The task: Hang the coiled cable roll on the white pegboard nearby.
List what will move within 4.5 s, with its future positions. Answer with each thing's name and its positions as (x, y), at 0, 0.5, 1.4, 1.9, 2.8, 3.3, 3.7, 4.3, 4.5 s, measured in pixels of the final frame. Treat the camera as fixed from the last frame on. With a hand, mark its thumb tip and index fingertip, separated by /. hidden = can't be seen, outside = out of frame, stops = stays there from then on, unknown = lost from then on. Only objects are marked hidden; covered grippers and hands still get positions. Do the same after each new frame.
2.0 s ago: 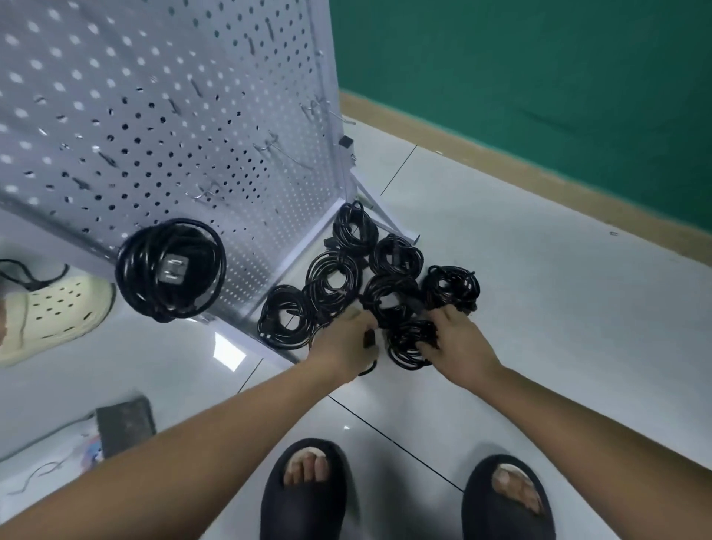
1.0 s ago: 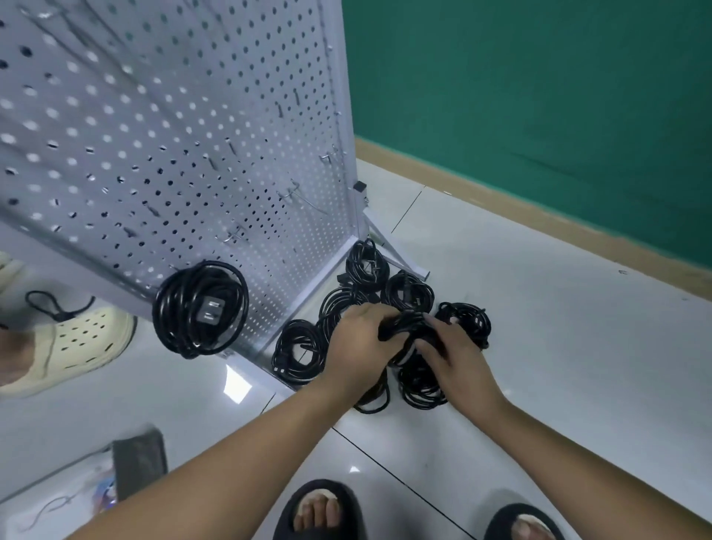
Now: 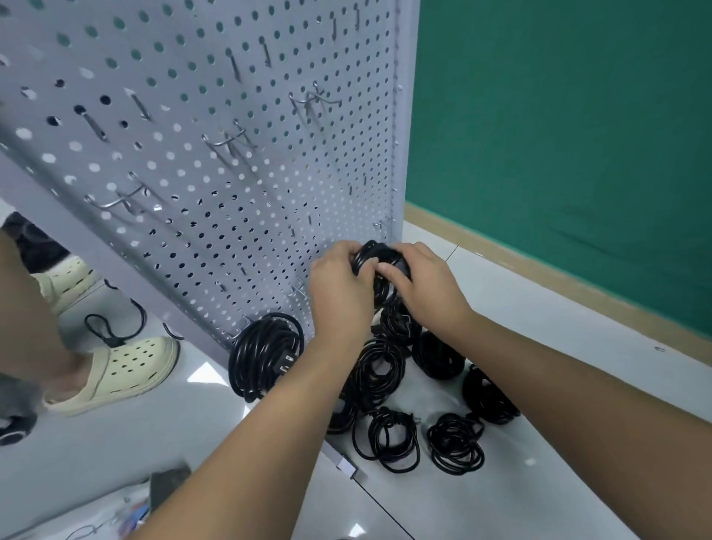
coiled black power cable: (378, 271) (372, 258) (364, 265) stops
coiled black power cable: (389, 438) (389, 438) (395, 449) (411, 428) (372, 351) (363, 332) (326, 305) (313, 290) (307, 281)
left hand: (372, 260)/(363, 251) (356, 272)/(364, 265) (380, 437)/(391, 413) (405, 418)/(401, 419) (397, 366)/(365, 290) (354, 346)/(359, 267) (299, 317)/(288, 285) (286, 295)/(271, 286) (281, 300)/(281, 268)
right hand: (384, 265)/(389, 252) (386, 263)/(402, 262) (448, 444)/(454, 417) (411, 431)/(421, 391) (385, 384)/(370, 361) (378, 332)/(365, 326) (328, 283)/(337, 289) (329, 312)/(337, 285) (311, 316)/(326, 307)

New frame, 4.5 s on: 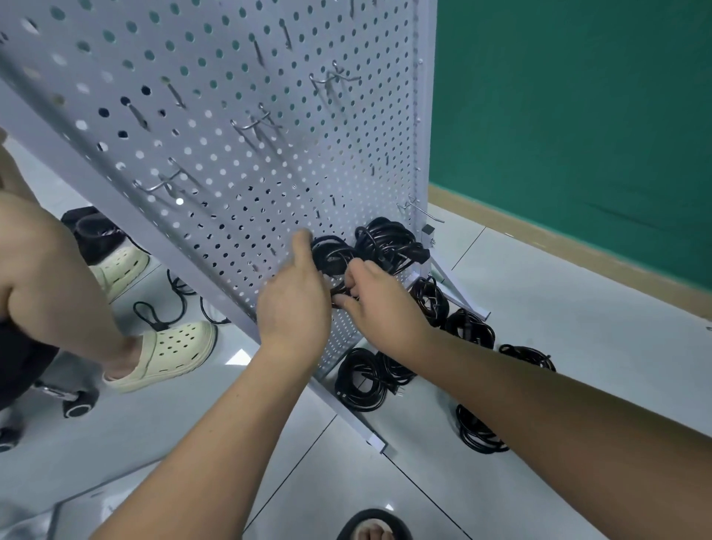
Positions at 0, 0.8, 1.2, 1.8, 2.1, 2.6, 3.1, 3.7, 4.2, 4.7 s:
coiled black power cable: (333, 263) (348, 260) (338, 274) stops
coiled black power cable: (479, 431) (479, 431) (479, 431) (481, 416) (500, 377) (503, 310) (463, 219) (427, 219) stops
coiled black power cable: (527, 360) (527, 360) (527, 360) (527, 360) (527, 360) (527, 360) (527, 360) (527, 360) (527, 360) (518, 376)
left hand: (308, 280)/(308, 249) (359, 285)/(357, 258) (468, 349)/(472, 338) (476, 419)/(470, 406) (493, 362)/(497, 367) (509, 302)/(490, 297) (464, 216)/(439, 206) (415, 222)/(409, 198) (476, 267)/(485, 248) (500, 381)/(481, 368)
right hand: (338, 296)/(352, 286) (425, 322)/(414, 317) (527, 359)/(524, 364) (481, 417)/(494, 393) (501, 373)/(503, 380) (507, 308)/(487, 303) (459, 218)/(453, 217) (428, 227)/(445, 234) (523, 312)/(527, 317) (516, 380)/(538, 366)

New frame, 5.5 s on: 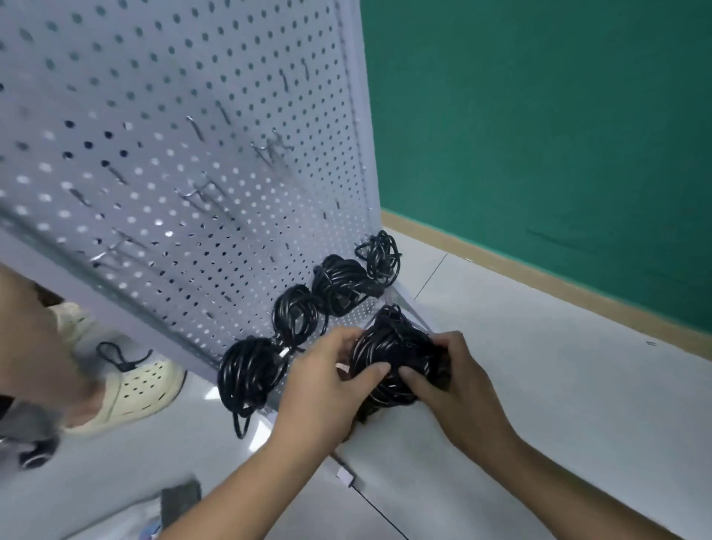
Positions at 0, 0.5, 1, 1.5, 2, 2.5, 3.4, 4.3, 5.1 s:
coiled black power cable: (397, 359) (147, 304) (104, 280) (113, 269) (139, 288) stops
coiled black power cable: (329, 410) (329, 410) (329, 410) (329, 410) (333, 412) (336, 413) (361, 438) (308, 215) (210, 197)
left hand: (386, 364)/(371, 335) (124, 321)/(57, 277) (57, 289)/(22, 268) (118, 316)/(95, 285) (333, 402)/(345, 391) (328, 412)/(316, 376) (358, 433)/(360, 414) (296, 186)/(283, 170) (171, 141)/(175, 124)
right hand: (404, 371)/(425, 351) (210, 311)/(240, 272) (120, 294)/(165, 264) (220, 308)/(236, 262) (379, 376)/(383, 389) (389, 420)/(387, 424) (366, 432)/(381, 402) (330, 190)/(330, 209) (231, 174)/(243, 179)

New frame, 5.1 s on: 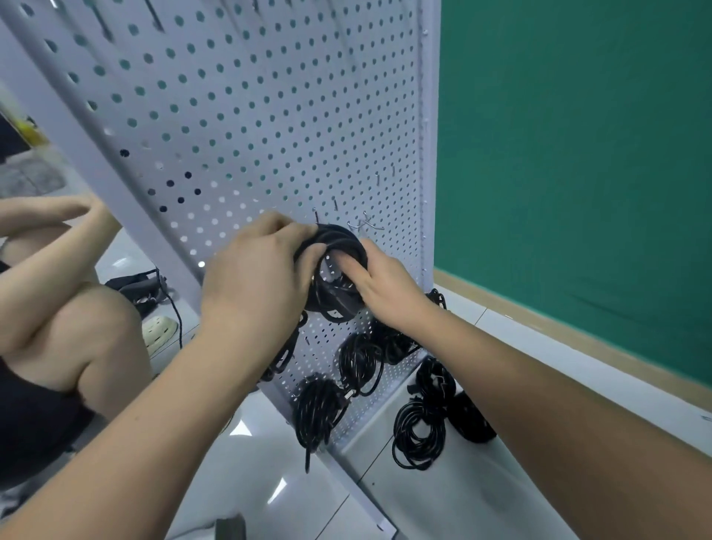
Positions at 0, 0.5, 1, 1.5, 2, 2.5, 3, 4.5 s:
coiled black power cable: (333, 272) (338, 280) (339, 288) stops
coiled black power cable: (419, 433) (419, 433) (419, 433) (421, 432) (439, 462) (480, 359) (398, 228) (385, 258)
left hand: (320, 236)/(317, 221) (322, 265)/(324, 234) (431, 372)/(439, 362) (418, 434)/(399, 405) (441, 464)/(425, 460) (474, 352)/(453, 346) (400, 205)/(382, 189) (459, 429)/(459, 408)
right hand: (338, 250)/(340, 251) (346, 278)/(350, 284) (440, 349)/(439, 368) (452, 448)/(453, 448) (445, 462)/(462, 443) (496, 340)/(494, 320) (416, 210)/(413, 203) (488, 448)/(475, 418)

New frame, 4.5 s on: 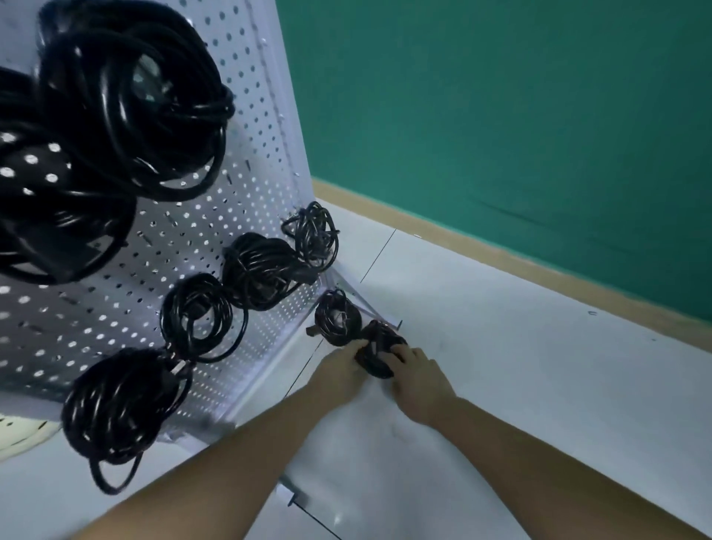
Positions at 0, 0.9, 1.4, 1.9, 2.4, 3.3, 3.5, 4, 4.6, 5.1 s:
coiled black power cable: (380, 349) (400, 363) (408, 369) (394, 224) hidden hidden hidden hidden hidden hidden
left hand: (362, 369)/(363, 345) (392, 367)/(373, 354) (401, 379)/(386, 367) (365, 278)/(327, 227) unknown
right hand: (395, 383)/(382, 352) (400, 359)/(427, 345) (411, 365)/(439, 366) (392, 212)/(410, 199) unknown

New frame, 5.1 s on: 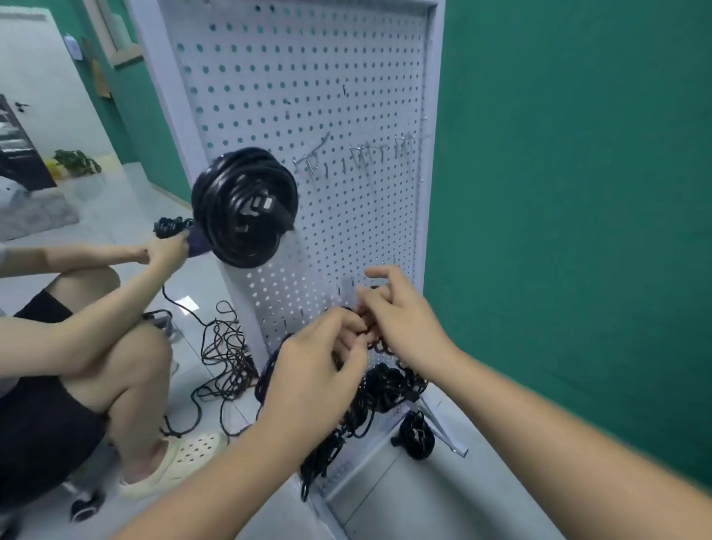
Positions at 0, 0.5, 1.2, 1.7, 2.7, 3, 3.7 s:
coiled black power cable: (416, 434) (416, 434) (417, 441) (422, 468) (411, 227) (394, 141) (402, 165)
left hand: (363, 341)/(367, 336) (411, 462)/(413, 460) (421, 441)/(407, 442) (419, 458)/(415, 458) (404, 217)/(379, 205) (382, 122)/(358, 110) (376, 141)/(373, 146)
right hand: (362, 287)/(364, 275) (446, 430)/(445, 446) (428, 451)/(426, 458) (428, 454)/(441, 450) (427, 193)/(416, 207) (409, 100)/(398, 135) (398, 158)/(390, 184)

